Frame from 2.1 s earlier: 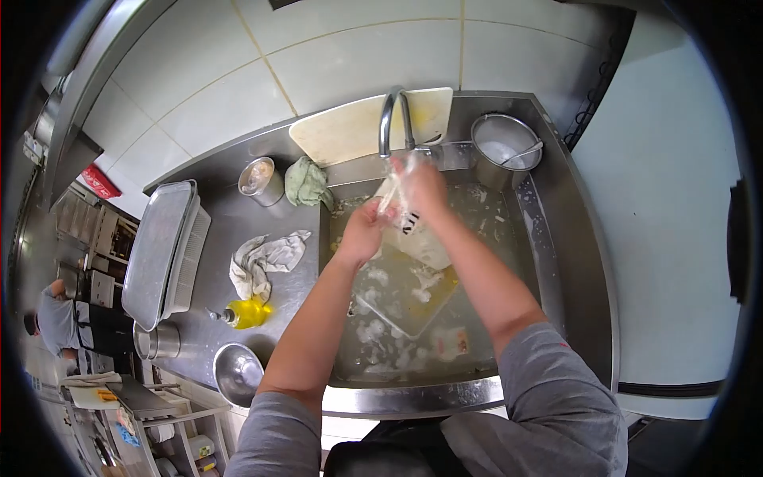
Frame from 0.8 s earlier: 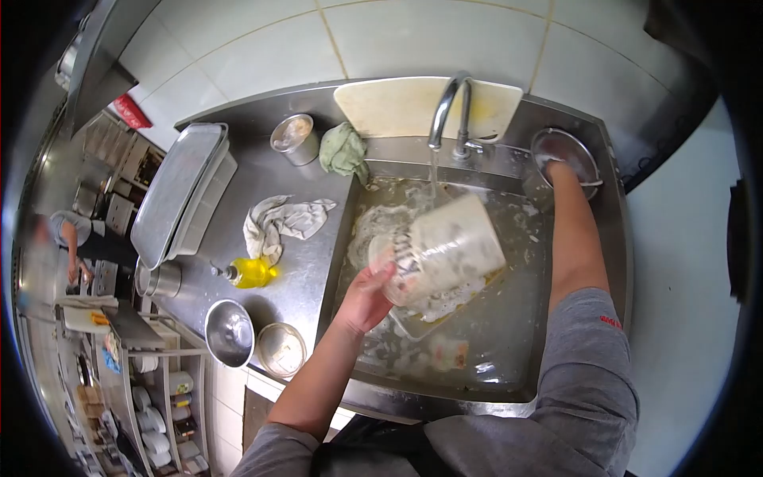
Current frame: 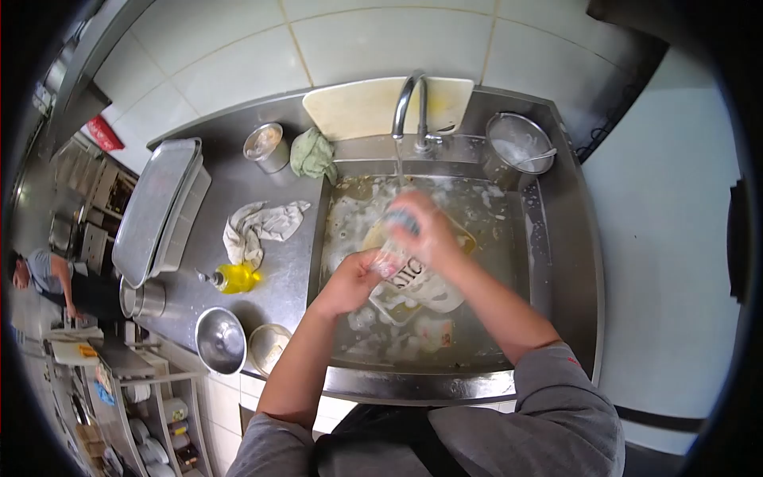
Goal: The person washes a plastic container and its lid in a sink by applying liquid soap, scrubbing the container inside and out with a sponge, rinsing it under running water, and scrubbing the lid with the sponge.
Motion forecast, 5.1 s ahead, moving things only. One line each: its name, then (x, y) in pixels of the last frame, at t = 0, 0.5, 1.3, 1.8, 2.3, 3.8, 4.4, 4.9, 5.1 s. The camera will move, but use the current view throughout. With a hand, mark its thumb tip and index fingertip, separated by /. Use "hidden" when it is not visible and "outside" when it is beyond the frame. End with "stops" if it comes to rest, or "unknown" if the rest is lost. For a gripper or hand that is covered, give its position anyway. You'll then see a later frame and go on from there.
translucent plastic container marked KITCHEN: (415, 270) (420, 257) (412, 264) (404, 237) (401, 271) (365, 194) (371, 201) (392, 192) (395, 188)
soapy blue sponge: (402, 222) (416, 219) (434, 215) (422, 274) (443, 223) (506, 148) stops
left hand: (390, 271)/(398, 264) (356, 240)/(373, 229) (383, 275)/(393, 273) (370, 267)/(381, 252) (379, 292)/(389, 280) (339, 213)/(341, 204) (345, 218)/(349, 213) (376, 210)/(377, 201) (379, 202)/(383, 195)
right hand: (385, 241)/(384, 218) (433, 210)/(403, 213) (423, 220)/(426, 217) (433, 258)/(419, 248) (451, 211)/(442, 213) (424, 168)/(427, 146) (359, 111)/(356, 126) (390, 186)/(386, 171) (398, 182)/(393, 165)

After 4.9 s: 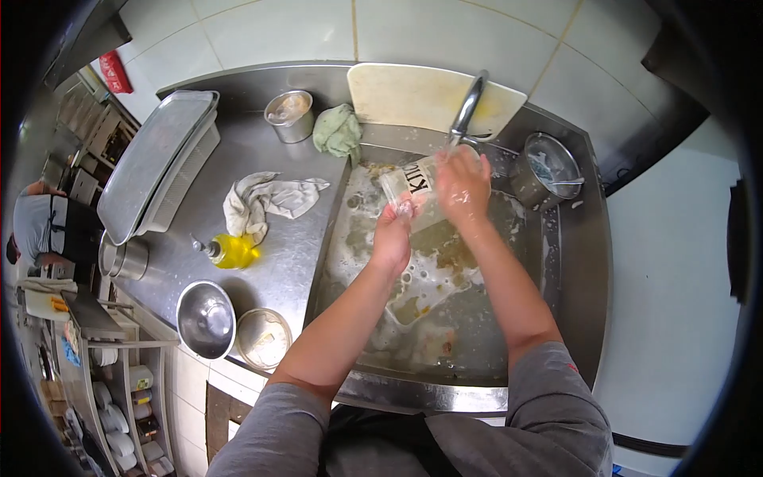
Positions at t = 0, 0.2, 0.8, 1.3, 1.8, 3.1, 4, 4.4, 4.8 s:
translucent plastic container marked KITCHEN: (432, 188) (435, 185) (419, 187) (456, 212) (434, 199) (417, 168) (401, 181) (410, 196) (435, 205)
left hand: (412, 204)/(414, 194) (417, 195)/(421, 189) (380, 187)/(387, 195) (434, 159)/(424, 174) (404, 157)/(427, 178) (327, 195)/(340, 188) (357, 171)/(368, 169) (375, 175)/(386, 159) (408, 191)/(430, 202)
right hand: (430, 181)/(428, 165) (440, 179)/(437, 160) (461, 157)/(456, 147) (493, 229)/(461, 225) (445, 180)/(479, 154) (413, 188)/(410, 185) (454, 186)/(440, 189) (455, 172)/(444, 174) (437, 154)/(457, 164)

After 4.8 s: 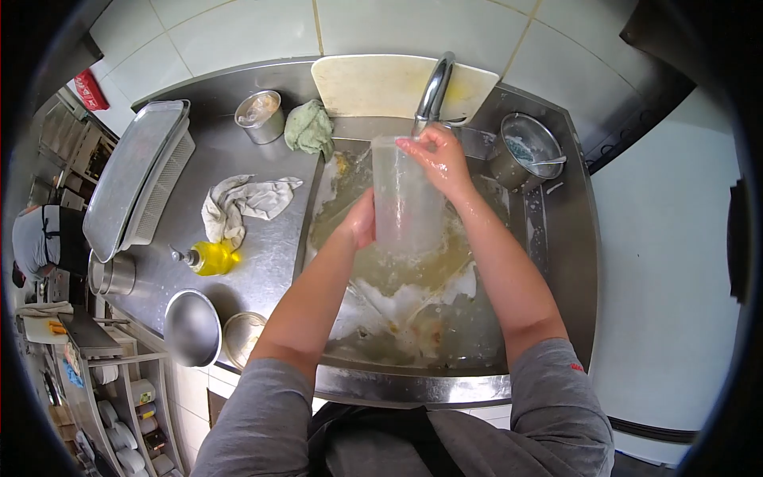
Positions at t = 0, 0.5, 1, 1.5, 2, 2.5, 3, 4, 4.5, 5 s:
translucent plastic container marked KITCHEN: (408, 194) (425, 194) (385, 165) (405, 200) (390, 170) (382, 167) (408, 150) (409, 149) (401, 172) (398, 206)
left hand: (380, 183)/(404, 192) (422, 153)/(411, 132) (359, 137)/(355, 155) (428, 179)/(408, 173) (415, 152)/(421, 139) (359, 151)/(359, 142) (387, 178)/(382, 168) (392, 170)/(363, 133) (354, 148)/(362, 152) (396, 160)/(409, 163)
right hand: (404, 143)/(427, 151) (430, 154)/(438, 157) (397, 185)/(414, 149) (438, 144)/(430, 148) (411, 165)/(404, 149) (409, 158)/(399, 131) (431, 190)/(395, 173) (409, 197)/(395, 187) (450, 159)/(441, 165) (429, 160)/(420, 163)

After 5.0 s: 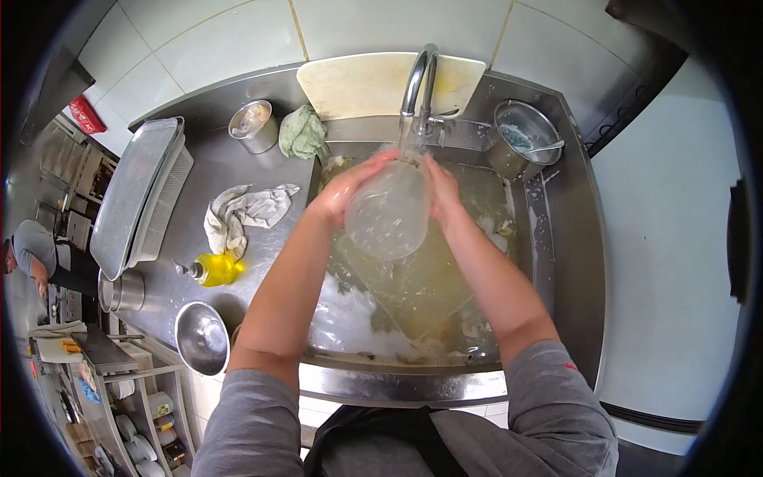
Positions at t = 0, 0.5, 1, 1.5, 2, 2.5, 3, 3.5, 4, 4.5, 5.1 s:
translucent plastic container marked KITCHEN: (390, 205) (381, 174) (370, 184) (354, 197) (294, 198) (286, 222) (256, 236) stops
round clear plastic lid with label: (245, 343) (245, 343) (245, 343) (250, 353) (254, 353) (273, 346) (306, 321) (332, 324) (380, 280) (415, 306) (422, 322)
soapy blue sponge: (515, 137) (515, 137) (515, 137) (515, 137) (515, 137) (515, 137) (515, 137) (479, 183) (429, 242) (429, 296) (399, 338)
left hand: (385, 159)/(400, 161) (348, 210)/(347, 200) (283, 302)/(275, 281) (246, 327)/(247, 319) (254, 323)/(255, 318) (259, 324)/(256, 317) (288, 323)/(293, 312) (313, 334)/(314, 321) (365, 299)/(351, 260) (409, 319)/(406, 275) (394, 316)/(401, 279)
right hand: (423, 156)/(414, 160) (376, 144)/(405, 145) (360, 154)/(387, 152) (421, 147)/(424, 161) (331, 192)/(319, 193) (329, 224)/(319, 225) (469, 155)/(467, 151) (511, 138)/(503, 131) (439, 252)/(443, 223) (432, 303)/(438, 287) (413, 351)/(401, 340)

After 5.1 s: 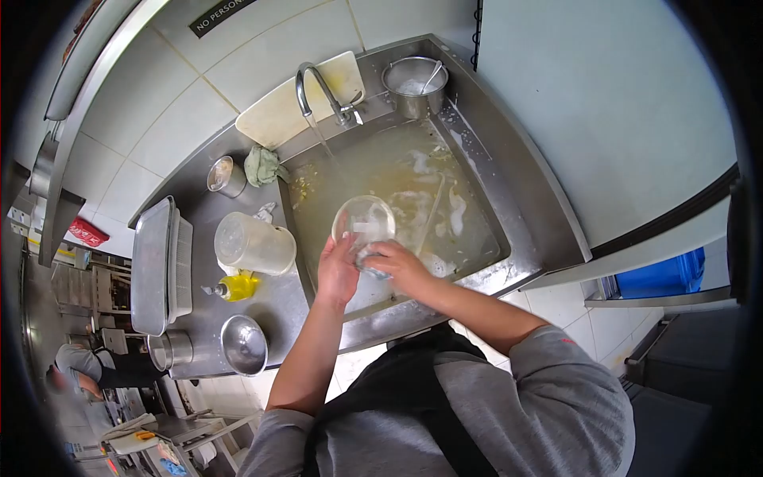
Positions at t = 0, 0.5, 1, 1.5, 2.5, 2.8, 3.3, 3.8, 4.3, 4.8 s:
round clear plastic lid with label: (364, 230) (374, 237) (361, 231) (362, 227) (352, 225) (350, 233) (360, 215) (358, 210) (380, 203) (389, 208)
soapy blue sponge: (372, 262) (373, 225) (367, 261) (370, 257) (371, 231) (363, 234) (356, 233) (378, 231) (420, 181) (418, 211)
left hand: (348, 238)/(346, 215) (370, 256)/(361, 223) (360, 234)/(356, 212) (341, 231)/(345, 217) (334, 223)/(336, 215) (352, 217)/(363, 216) (365, 215)/(380, 217) (354, 207)/(367, 211) (359, 200)/(362, 191) (366, 200)/(375, 175)
right hand: (386, 268)/(368, 258) (378, 238)/(368, 228) (377, 263)/(370, 252) (381, 254)/(374, 245) (380, 241)/(376, 212) (356, 244)/(363, 206) (347, 229)/(346, 221) (375, 214)/(382, 199) (401, 189)/(414, 177) (407, 215)/(415, 202)

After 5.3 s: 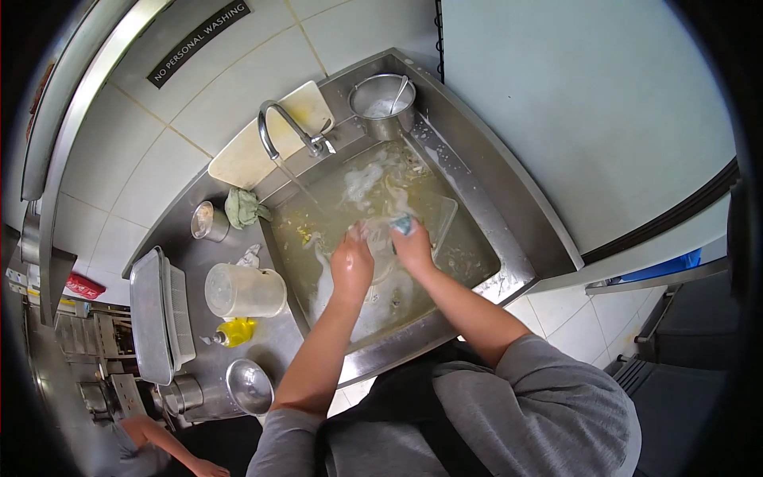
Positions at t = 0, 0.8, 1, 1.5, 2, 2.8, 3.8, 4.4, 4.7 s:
round clear plastic lid with label: (373, 248) (361, 241) (358, 235) (321, 181) (300, 193) (297, 193) (295, 194) (291, 194) (288, 194)
soapy blue sponge: (402, 225) (379, 266) (371, 273) (382, 84) hidden hidden hidden hidden hidden
left hand: (358, 238)/(358, 221) (344, 239)/(338, 222) (335, 232)/(332, 217) (303, 166)/(307, 165) (291, 180)/(296, 176) (276, 195)/(283, 188) (291, 190)/(297, 190) (274, 182)/(282, 181) (273, 200)/(287, 195)
right hand: (387, 233)/(389, 226) (373, 257)/(372, 258) (362, 262)/(360, 264) (372, 83)/(399, 72) (290, 167)/(295, 174) (305, 177)/(306, 171) (305, 183)/(303, 174) (291, 195)/(299, 173) (290, 183)/(284, 167)

